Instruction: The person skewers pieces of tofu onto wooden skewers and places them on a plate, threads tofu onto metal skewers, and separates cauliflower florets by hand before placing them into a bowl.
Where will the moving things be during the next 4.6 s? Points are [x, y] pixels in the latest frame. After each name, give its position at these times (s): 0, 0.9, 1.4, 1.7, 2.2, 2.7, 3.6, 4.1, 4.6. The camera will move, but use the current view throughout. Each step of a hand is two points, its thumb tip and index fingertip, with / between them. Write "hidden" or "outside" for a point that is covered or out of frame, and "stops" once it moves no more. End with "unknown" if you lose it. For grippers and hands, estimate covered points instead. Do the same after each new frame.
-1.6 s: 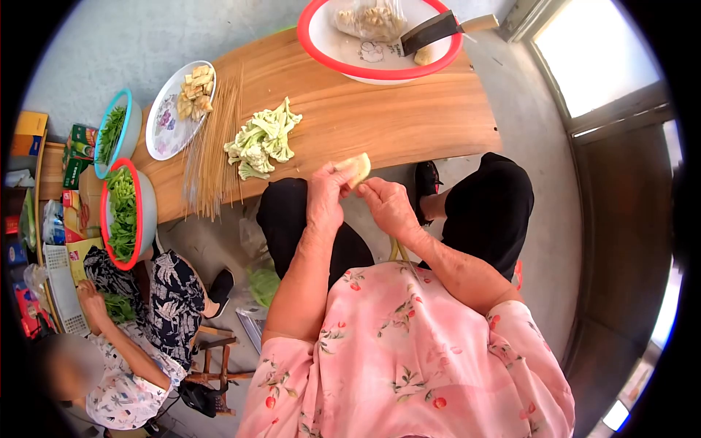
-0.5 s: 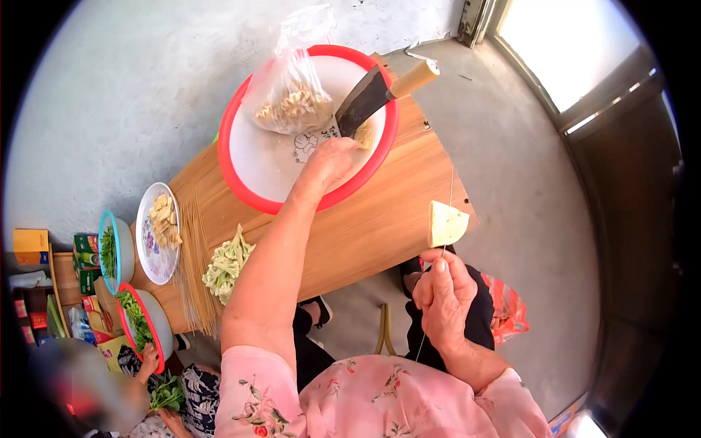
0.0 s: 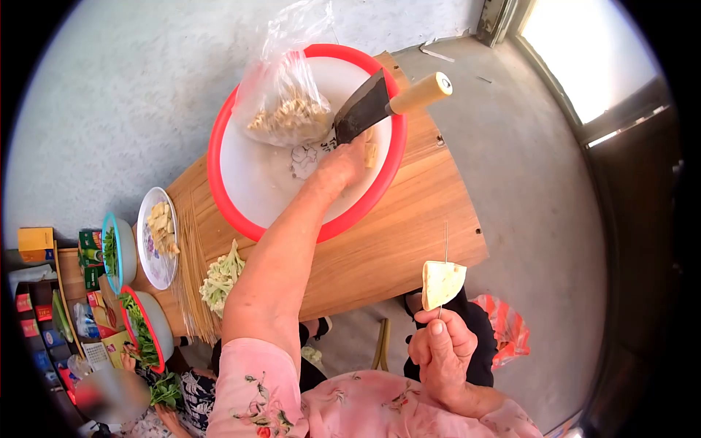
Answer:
thin metal skewer: [441, 307] [453, 304] [448, 301] [445, 300] [441, 294] [443, 295] [414, 309] [318, 356] [296, 387]
wedge-shaped tofu piece: [442, 284] [456, 275] [451, 275] [448, 274] [443, 267] [446, 267] [419, 271] [295, 333] [275, 373]
rounded yellow tofu piece: [371, 145] [371, 145] [340, 169] [285, 164] [279, 97] [171, 117] [148, 224] [183, 375] [213, 395]
square tofu piece: [370, 158] [314, 202] [314, 202] [314, 202] [314, 202] [314, 202] [314, 202] [314, 202] hidden
clear plastic bag of pale food pieces: [285, 104] [285, 104] [285, 104] [285, 104] [294, 107] [263, 112] [252, 142] stops
left hand: [349, 161]/[359, 122] [316, 185]/[340, 166] [335, 180]/[339, 167] [287, 162]/[288, 156] [281, 81]/[274, 74] [165, 116]/[168, 117] [150, 205]/[155, 195] [205, 335]/[200, 320] [231, 346]/[231, 335]
right hand: [437, 323]/[418, 320] [450, 313]/[430, 311] unknown

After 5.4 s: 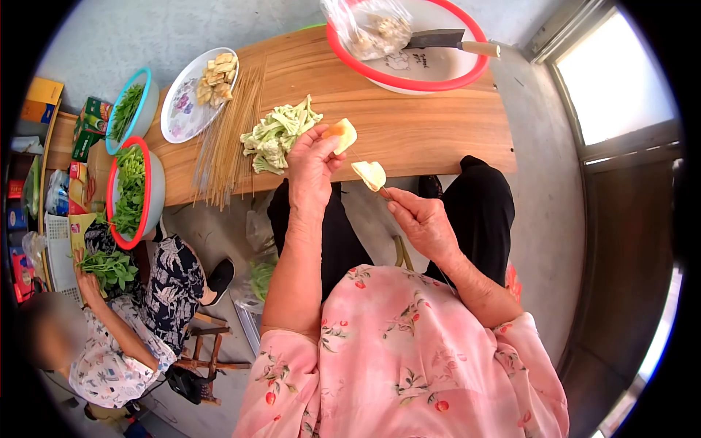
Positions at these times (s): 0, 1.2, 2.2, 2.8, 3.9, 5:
thin metal skewer: [386, 193] [372, 176] [355, 175] [383, 147] [216, 129] hidden
wedge-shaped tofu piece: [369, 174] [358, 159] [348, 160] [380, 127] [207, 91] [212, 92]
rounded yellow tofu piece: [341, 136] [345, 135] [334, 136] [375, 100] [206, 77] hidden
left hand: [333, 136]/[331, 131] [342, 135]/[345, 134] [329, 127]/[338, 131] [336, 136]/[346, 135] [230, 142]/[236, 144] [209, 108]/[211, 108]
right hand: [392, 203]/[385, 189] [378, 191]/[376, 175] [355, 180]/[353, 177] [384, 149]/[372, 152] [385, 136]/[379, 136] [365, 142]/[360, 143]

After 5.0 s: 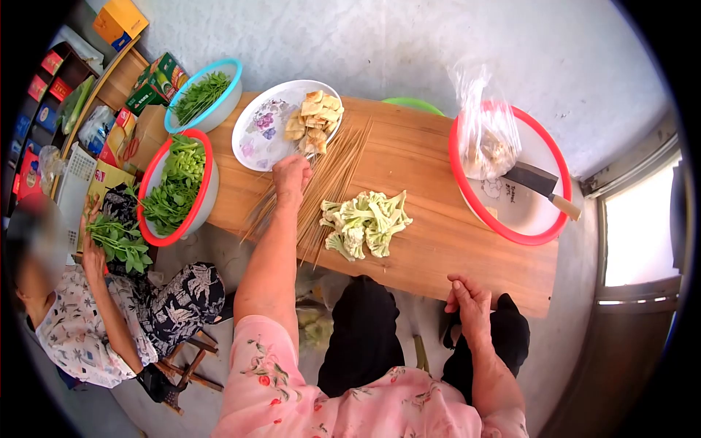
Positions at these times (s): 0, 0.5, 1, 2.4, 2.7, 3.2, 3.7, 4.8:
clear plastic bag of green vegetables: [313, 324] [313, 324] [293, 341] [283, 332] stops
left hand: [304, 159]/[305, 158] [272, 231]/[273, 226] [280, 351]/[280, 348] [318, 313]/[321, 308] [311, 318]/[310, 318] [306, 343]/[309, 343] [282, 358]/[274, 340] [463, 233]/[463, 221]
right hand: [456, 282]/[449, 279] [464, 284]/[458, 279] [477, 297]/[472, 293] [467, 299]/[464, 298] unknown

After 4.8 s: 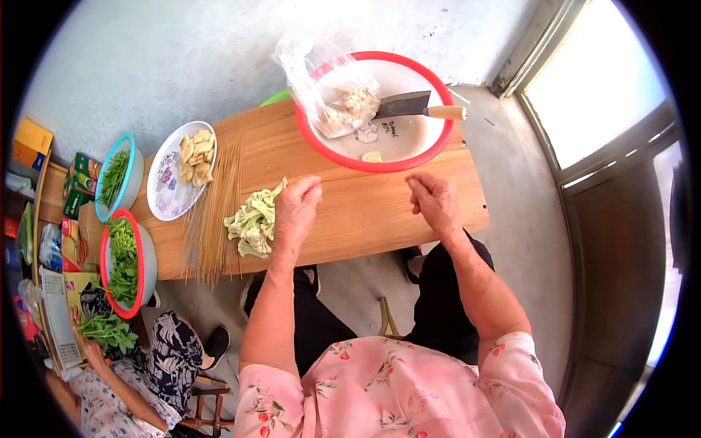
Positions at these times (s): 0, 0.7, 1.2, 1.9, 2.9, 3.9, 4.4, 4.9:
square tofu piece: [372, 158] [369, 158] [356, 131] [318, 147] [317, 158] [311, 189] stops
left hand: [317, 190]/[317, 180] [342, 183]/[345, 175] [325, 157]/[328, 154] [316, 159]/[308, 147] [324, 162]/[314, 163] [233, 206]/[224, 199] [219, 221]/[212, 214] [216, 222]/[194, 219]
right hand: [410, 182]/[407, 183] [377, 151]/[367, 151] [356, 129]/[354, 129] [327, 145]/[320, 138] [324, 158]/[320, 155] [316, 174]/[314, 181] stops

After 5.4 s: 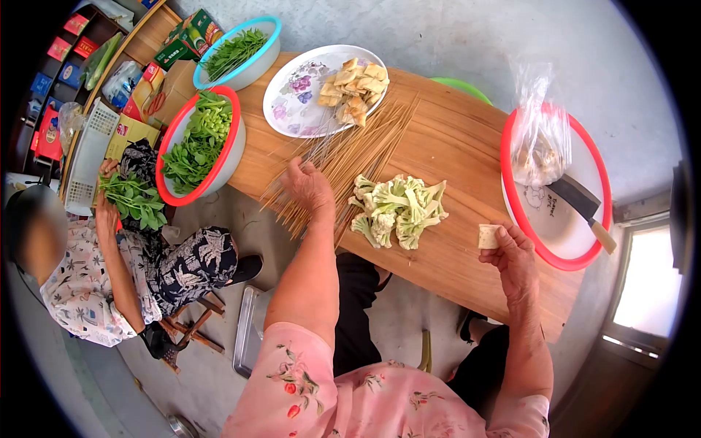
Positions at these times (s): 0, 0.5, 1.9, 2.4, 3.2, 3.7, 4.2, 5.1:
thin metal skewer: hidden hidden [362, 150] [436, 158] [511, 217] [502, 193] [483, 174] [472, 165]
wedge-shaped tofu piece: hidden hidden [376, 121] [454, 125] [522, 197] [497, 225] [475, 236] hidden
rounded yellow tofu piece: hidden hidden [375, 101] [464, 94] [533, 148] [507, 153] [486, 141] [472, 134]
square tofu piece: [490, 237] [486, 236] [488, 239] [461, 246] stops
left hand: [311, 164]/[302, 160] [310, 171]/[310, 167] [364, 170]/[363, 170] [427, 189]/[430, 190] [490, 209]/[489, 206] [504, 200]/[506, 207] [484, 186]/[488, 184] [475, 178]/[482, 176]
right hand: [502, 227]/[491, 225] [500, 226]/[489, 226] [501, 230]/[490, 229] [467, 240]/[465, 237] [502, 236]/[493, 230] [483, 245]/[474, 243] [481, 238]/[473, 231] [491, 235]/[490, 227]

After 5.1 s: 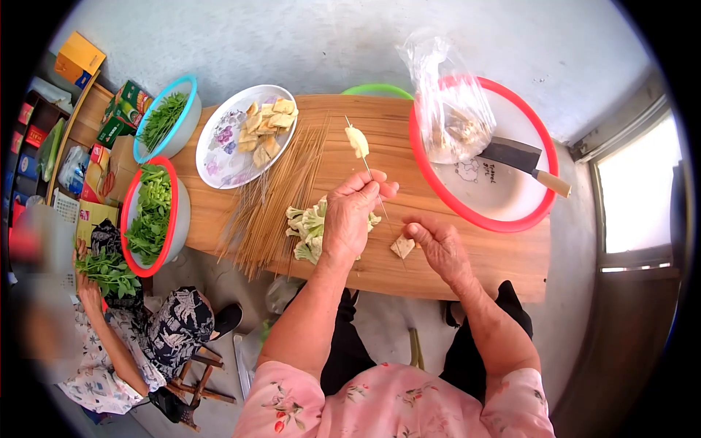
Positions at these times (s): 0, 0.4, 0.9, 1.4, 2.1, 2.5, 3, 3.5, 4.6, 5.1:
thin metal skewer: [367, 170] [400, 204] [402, 217] [438, 217] [466, 210] [462, 213] [431, 240] [422, 239] stops
rounded yellow tofu piece: [357, 141] [376, 163] [396, 189] [428, 196] [459, 185] [455, 192] [418, 225] stops
square tofu piece: [402, 246] [402, 246] [402, 246] [402, 246] [410, 236] [401, 197] [372, 181] [370, 183] stops
left hand: [373, 181]/[381, 176] [365, 165]/[372, 159] [386, 174]/[395, 176] [395, 185]/[397, 188] [409, 244]/[407, 231] [397, 192]/[404, 191] [364, 174]/[372, 176] [364, 176]/[372, 179] [367, 178]/[372, 181] [371, 178]/[373, 184]
right hand: [413, 227]/[412, 219] [415, 233]/[407, 230] [409, 231]/[404, 225] [434, 218]/[429, 221] [464, 205]/[454, 210] [462, 212]/[453, 219] [431, 243]/[428, 247] [424, 245]/[419, 246] stops

